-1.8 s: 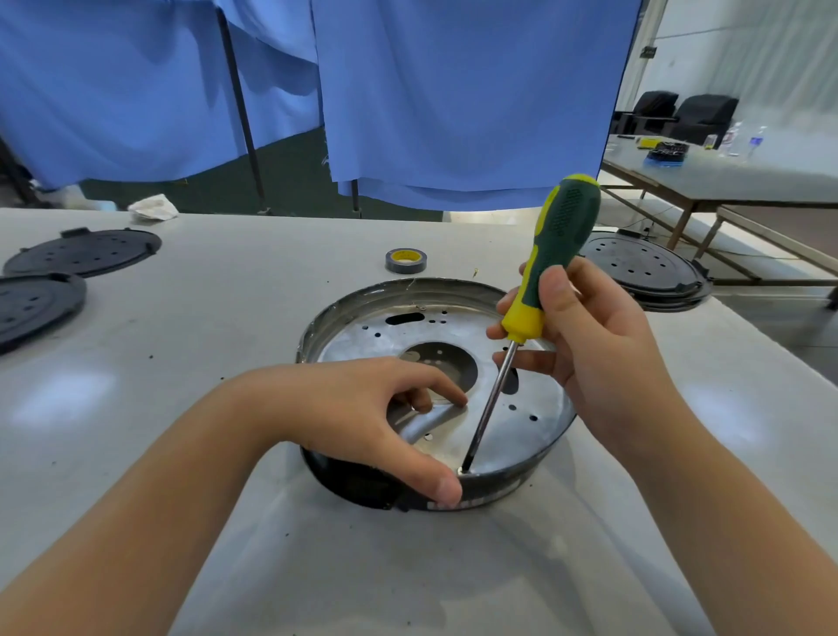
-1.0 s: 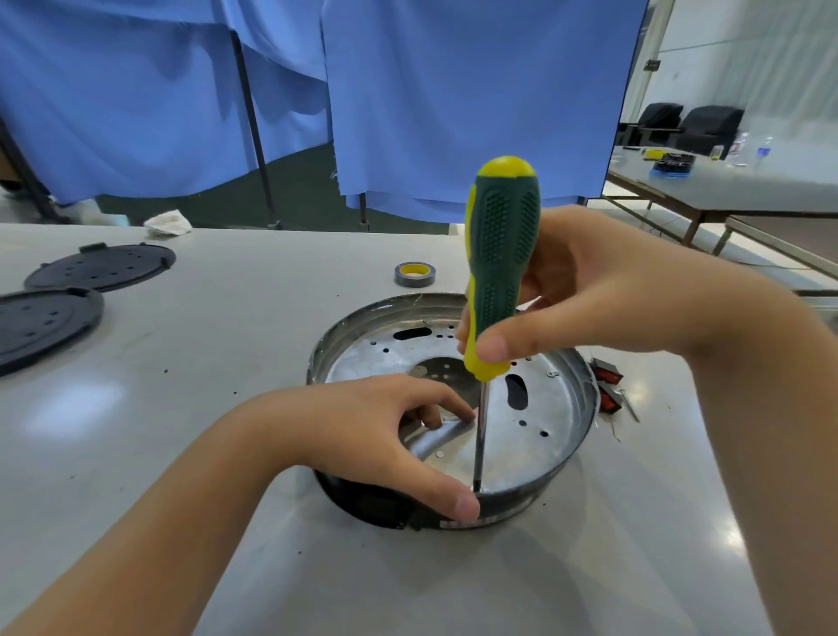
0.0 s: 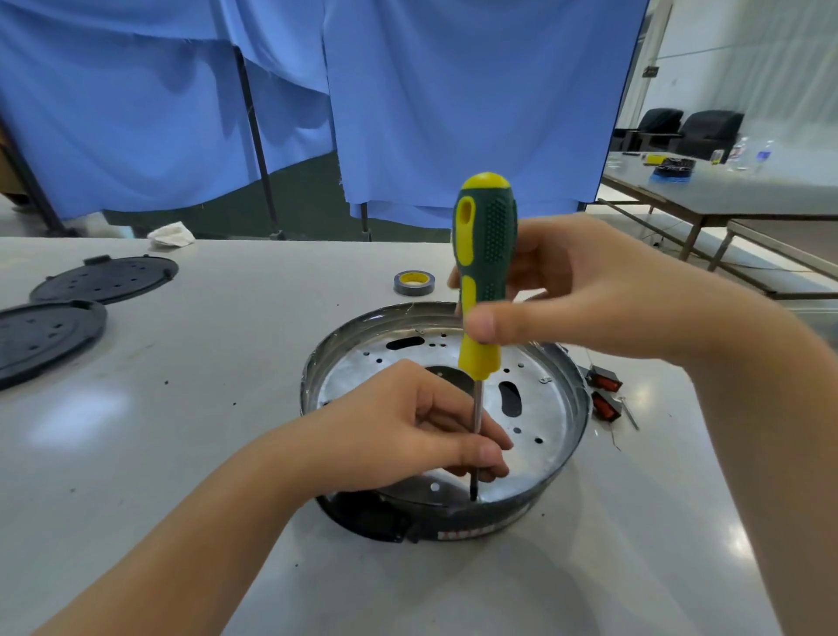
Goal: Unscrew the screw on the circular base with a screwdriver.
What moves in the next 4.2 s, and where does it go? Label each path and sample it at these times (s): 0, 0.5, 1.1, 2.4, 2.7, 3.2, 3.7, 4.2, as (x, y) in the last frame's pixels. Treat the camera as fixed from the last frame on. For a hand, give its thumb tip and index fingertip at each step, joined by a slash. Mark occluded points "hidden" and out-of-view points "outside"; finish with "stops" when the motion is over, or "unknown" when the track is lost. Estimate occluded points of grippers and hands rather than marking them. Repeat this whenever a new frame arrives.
left hand: (493, 452)/(510, 446) (506, 461)/(510, 460) (490, 446)/(510, 449) (501, 458)/(497, 452) (486, 446)/(515, 433) (494, 465)/(486, 449) (500, 456)/(508, 436) (504, 468)/(476, 443)
right hand: (455, 325)/(453, 297) (492, 311)/(443, 243) (485, 298)/(443, 254) (483, 333)/(444, 258) (495, 316)/(445, 243) (490, 333)/(432, 261) (496, 327)/(440, 239) (460, 337)/(432, 278)

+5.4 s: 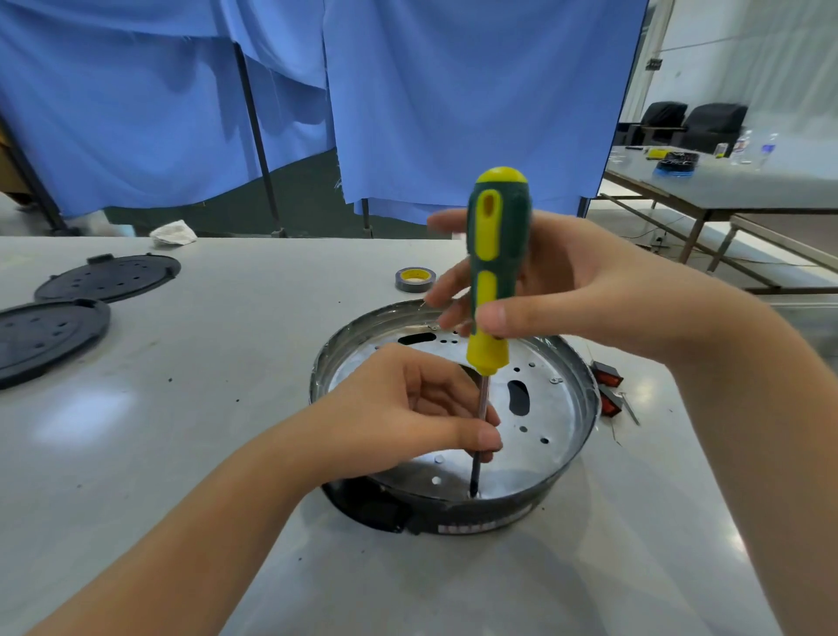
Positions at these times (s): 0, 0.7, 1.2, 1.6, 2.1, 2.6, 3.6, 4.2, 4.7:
green and yellow screwdriver: (488, 338) (478, 338) (481, 337) (477, 335) (477, 333) (482, 329) (445, 272) (446, 284) (449, 288)
left hand: (494, 443)/(492, 431) (498, 448)/(481, 428) (488, 440)/(503, 430) (501, 452)/(488, 432) (496, 455)/(474, 435) (499, 450)/(487, 438) (443, 356)/(458, 361) (441, 363)/(458, 364) (443, 367)/(458, 368)
right hand: (475, 326)/(427, 241) (480, 332)/(426, 246) (490, 340)/(429, 254) (474, 354)/(431, 292) (459, 380)/(440, 344) (459, 355)/(426, 305) (464, 402)/(490, 398) (443, 481)/(456, 476) (451, 481)/(463, 486)

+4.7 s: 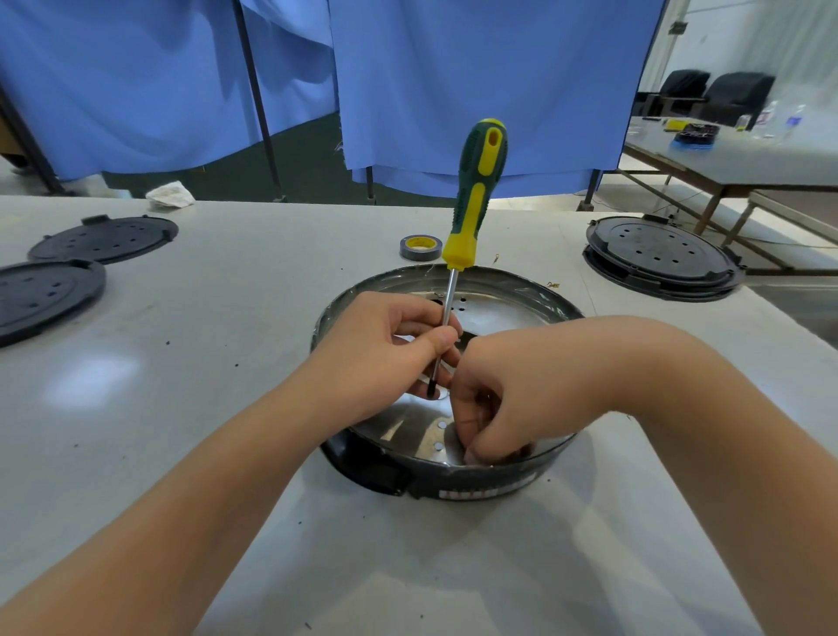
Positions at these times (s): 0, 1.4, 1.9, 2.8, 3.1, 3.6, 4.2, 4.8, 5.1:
green and yellow screwdriver: (460, 249) (457, 238) (475, 266) (484, 292) (494, 294) (493, 291) (492, 288) (489, 290) (485, 290)
left hand: (450, 333)/(467, 335) (453, 325)/(472, 321) (498, 382)/(499, 375) (497, 401)/(498, 399) (502, 412)/(505, 412) (497, 418)/(503, 414) (503, 411)/(515, 397) (510, 419)/(484, 395) (492, 398)/(511, 382)
right hand: (456, 450)/(469, 456) (468, 411)/(459, 401) (447, 227)/(446, 233) (454, 270)/(450, 255) (460, 256)/(464, 250) (416, 264)/(500, 250) (490, 261)/(446, 187) (461, 281)/(448, 214) (484, 277)/(438, 182)

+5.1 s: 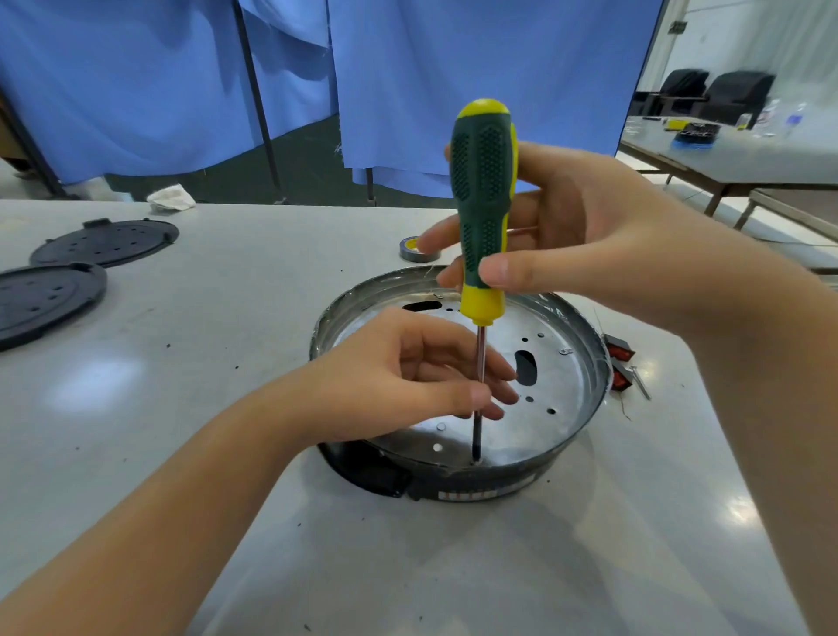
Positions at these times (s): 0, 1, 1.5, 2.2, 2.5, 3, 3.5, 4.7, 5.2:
green and yellow screwdriver: (482, 291) (471, 289) (479, 290) (500, 289) (495, 277) (437, 267) (443, 279) (446, 278) (455, 283)
long silver screw: (477, 463) (477, 463) (477, 463) (477, 463) (477, 463) (474, 459) hidden (509, 387) (642, 374)
left hand: (489, 399)/(509, 383) (511, 402)/(481, 374) (502, 395)/(488, 384) (502, 395)/(498, 373) (500, 374)/(501, 359) (446, 324)/(454, 329) (446, 332)/(452, 338) (446, 337)/(455, 342) (450, 339)/(461, 346)
right hand: (480, 278)/(434, 184) (438, 300)/(426, 230) (458, 286)/(439, 201) (455, 278)/(440, 183) (460, 250)/(450, 189) (460, 448)/(474, 436) (450, 451)/(458, 455) (508, 359)/(498, 358) (652, 353)/(644, 355)

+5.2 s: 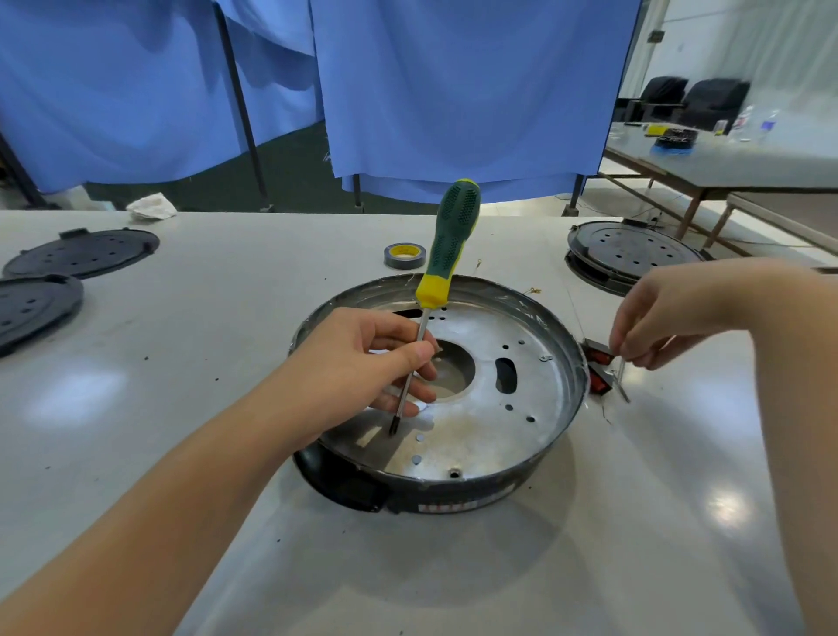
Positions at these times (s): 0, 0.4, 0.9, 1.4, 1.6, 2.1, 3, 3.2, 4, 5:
green and yellow screwdriver: (433, 291) (434, 291) (455, 295) (469, 365) (468, 362) (446, 340) (429, 306) (431, 309) (449, 343) (423, 392)
round metal base with black rim: (439, 391) (439, 391) (436, 389) (435, 391) (430, 391) (408, 377) (398, 355) (399, 354) (418, 376) (414, 411)
long silver screw: (621, 378) (616, 385) (646, 391) (646, 391) (646, 391) (646, 391) (646, 391) (646, 391) (646, 391) hidden
left hand: (430, 347)/(441, 354) (429, 345)/(440, 351) (410, 331)/(428, 350) (419, 370)/(422, 389) (414, 366)/(419, 388) (397, 349)/(404, 371) (382, 327)/(395, 352) (385, 329)/(398, 355) (398, 352)/(405, 376) (402, 393)/(354, 393)
right hand: (630, 357)/(622, 359) (614, 368)/(605, 366) (491, 316)/(499, 331) (522, 505)/(532, 497) (524, 539)/(528, 528) (486, 520)/(485, 516) (449, 484)/(448, 488) (533, 437)/(530, 436) (633, 348)/(607, 337) (525, 329)/(542, 343)

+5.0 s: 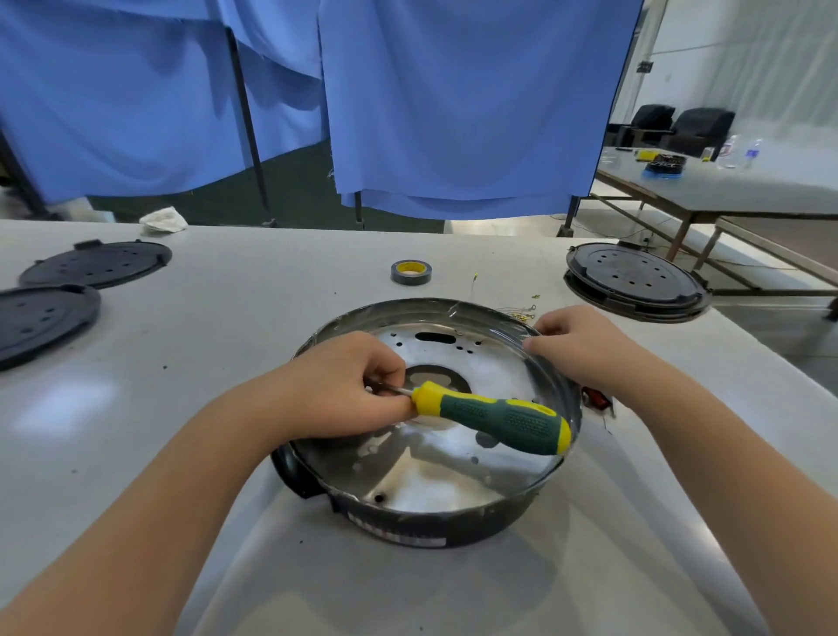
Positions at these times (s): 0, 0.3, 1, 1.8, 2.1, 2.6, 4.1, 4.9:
green and yellow screwdriver: (437, 401) (425, 383) (435, 353) (588, 321) (550, 330) (537, 337) (484, 332) (502, 329)
left hand: (417, 403)/(374, 402) (406, 384)/(366, 392) (419, 361)/(383, 380) (531, 545)/(497, 408) (459, 543)/(505, 411) (428, 548)/(485, 414) (406, 525)/(479, 427) (409, 518)/(476, 401)
right hand: (530, 344)/(546, 358) (547, 362)/(543, 367) (550, 298)/(525, 337) (621, 224)/(575, 249) (578, 227)/(534, 252) (571, 230)/(525, 255) (441, 322)/(441, 297) (492, 177)/(493, 208)

